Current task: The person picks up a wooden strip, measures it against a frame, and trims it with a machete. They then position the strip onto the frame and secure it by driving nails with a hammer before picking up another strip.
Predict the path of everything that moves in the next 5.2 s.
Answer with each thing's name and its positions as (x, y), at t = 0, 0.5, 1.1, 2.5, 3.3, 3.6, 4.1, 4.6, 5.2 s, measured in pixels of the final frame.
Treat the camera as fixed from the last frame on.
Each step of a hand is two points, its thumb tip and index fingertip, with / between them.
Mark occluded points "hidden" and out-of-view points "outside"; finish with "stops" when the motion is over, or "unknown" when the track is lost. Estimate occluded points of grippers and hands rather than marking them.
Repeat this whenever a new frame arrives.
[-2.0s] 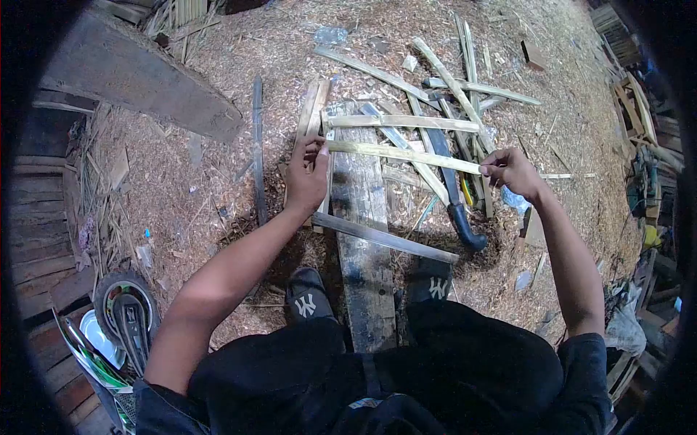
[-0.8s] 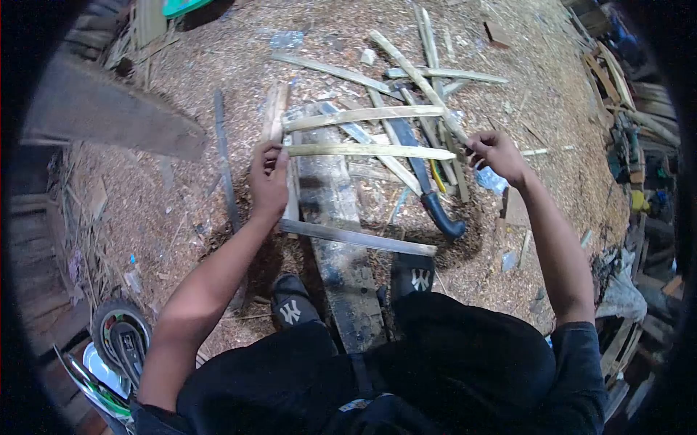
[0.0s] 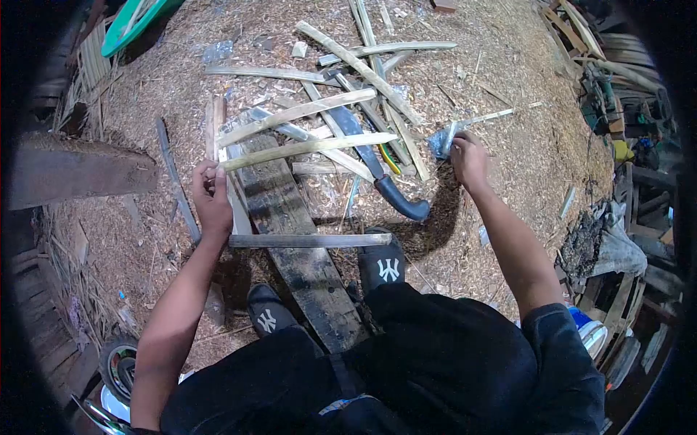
pale pointed bamboo strip: (308, 146) (301, 148) (289, 153) (288, 156) (284, 158) (283, 159) (280, 158) (278, 160) (269, 160)
small blue plastic bag of nails: (444, 141) (442, 140) (444, 141) (413, 150) stops
left hand: (221, 172)/(217, 165) (222, 171)/(217, 165) (223, 172)/(215, 163) (223, 179)/(214, 165) (223, 179)/(212, 165) (222, 178)/(213, 166) (223, 179)/(213, 168) (217, 175)/(211, 171) (212, 178)/(207, 177)
right hand: (454, 146)/(454, 138) (450, 149)/(450, 143) (456, 142)/(455, 140) (222, 160)/(214, 156) (221, 162)/(221, 158) (219, 164)/(219, 159) (217, 165)/(217, 161) (218, 168)/(216, 163) (214, 172)/(211, 166)

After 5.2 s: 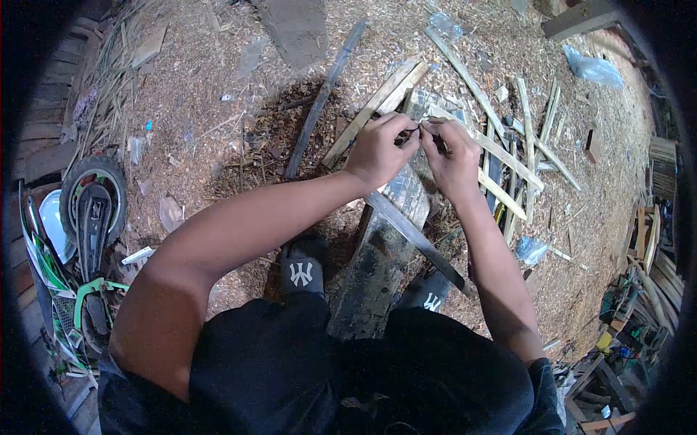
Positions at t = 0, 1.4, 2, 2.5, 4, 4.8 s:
right hand: (426, 134)/(430, 129) (424, 134)/(430, 130) (423, 135)/(429, 132) (422, 134)/(426, 130) (435, 132)/(441, 125) (547, 206)/(539, 201)

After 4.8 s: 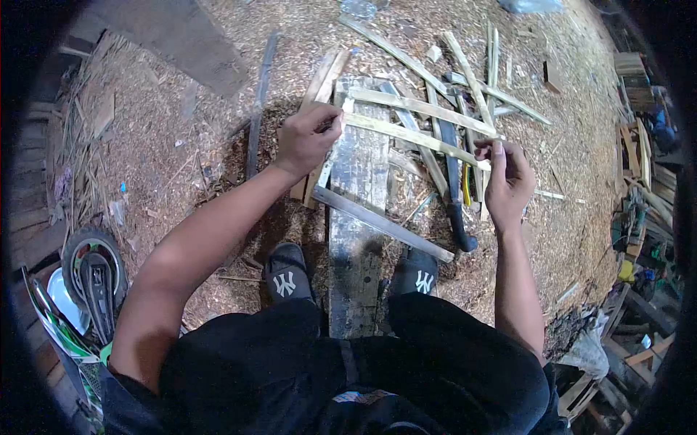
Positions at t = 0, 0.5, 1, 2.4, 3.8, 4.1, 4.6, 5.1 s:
wooden-handled hammer: (467, 123) (467, 123) (467, 123) (510, 163) (397, 153) (396, 150) (411, 108) (399, 119)
right hand: (496, 144)/(487, 142) (501, 202)/(493, 207) (482, 196)/(479, 200) (505, 197)/(505, 192) (439, 201)/(430, 164) (436, 205)/(427, 169) (429, 154)/(435, 137) (426, 152)/(431, 138)

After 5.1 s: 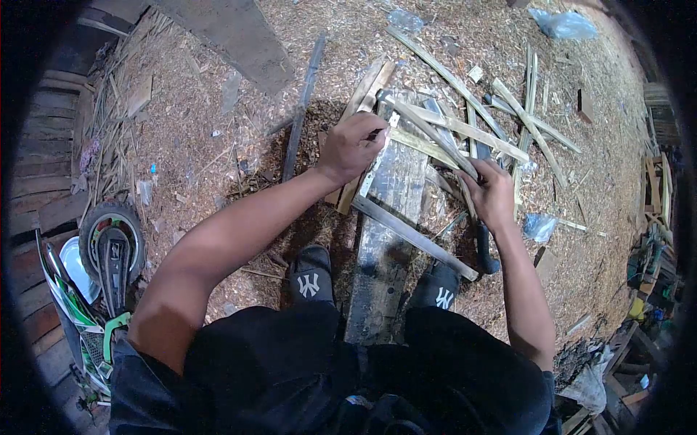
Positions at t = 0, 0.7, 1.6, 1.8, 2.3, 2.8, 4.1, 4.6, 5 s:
pale pointed bamboo strip: (444, 156) (438, 155) (438, 154) (440, 157) (450, 161) (470, 172) stops
wooden-handled hammer: (441, 138) (436, 145) (440, 144) (443, 145) (455, 142) (475, 144) (483, 126) stops
long tan wooden strip: (350, 109) (350, 109) (350, 109) (350, 109) (350, 109) (350, 109) (350, 109) (341, 99) (328, 102)
left hand: (384, 133)/(384, 126) (383, 133)/(387, 126) (395, 144)/(388, 123) (397, 143)/(392, 125) (403, 144)/(401, 136) (389, 121)/(387, 119) (333, 138)/(326, 131) (332, 128)/(323, 128) (327, 122)/(331, 126)
right hand: (463, 173)/(469, 160) (469, 179)/(474, 169) (465, 179)/(472, 168) (467, 181)/(474, 170) (472, 181)/(479, 168) (490, 184)/(497, 175) (506, 156)/(510, 146) (507, 157)/(508, 147) (516, 153)/(517, 137)

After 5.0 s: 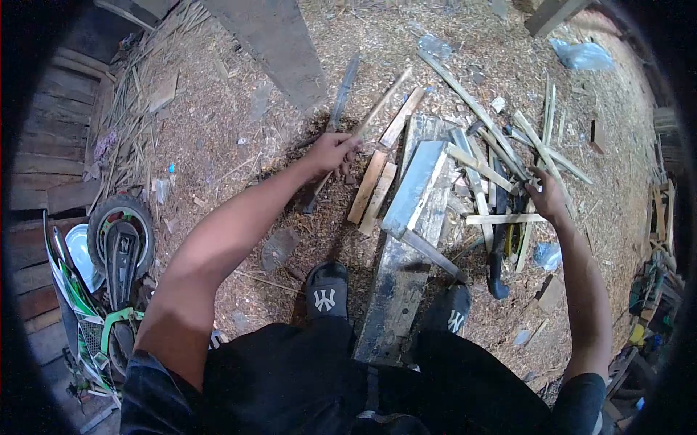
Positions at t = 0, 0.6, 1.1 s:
wooden-handled hammer: (506, 159) (507, 157) (506, 185)
long tan wooden strip: (364, 124) (402, 121) (463, 137)
left hand: (358, 142)/(360, 146) (364, 140)/(367, 140) (403, 148)/(404, 132)
right hand: (532, 185)/(534, 169) (518, 175)/(519, 171) (509, 127)/(495, 138)

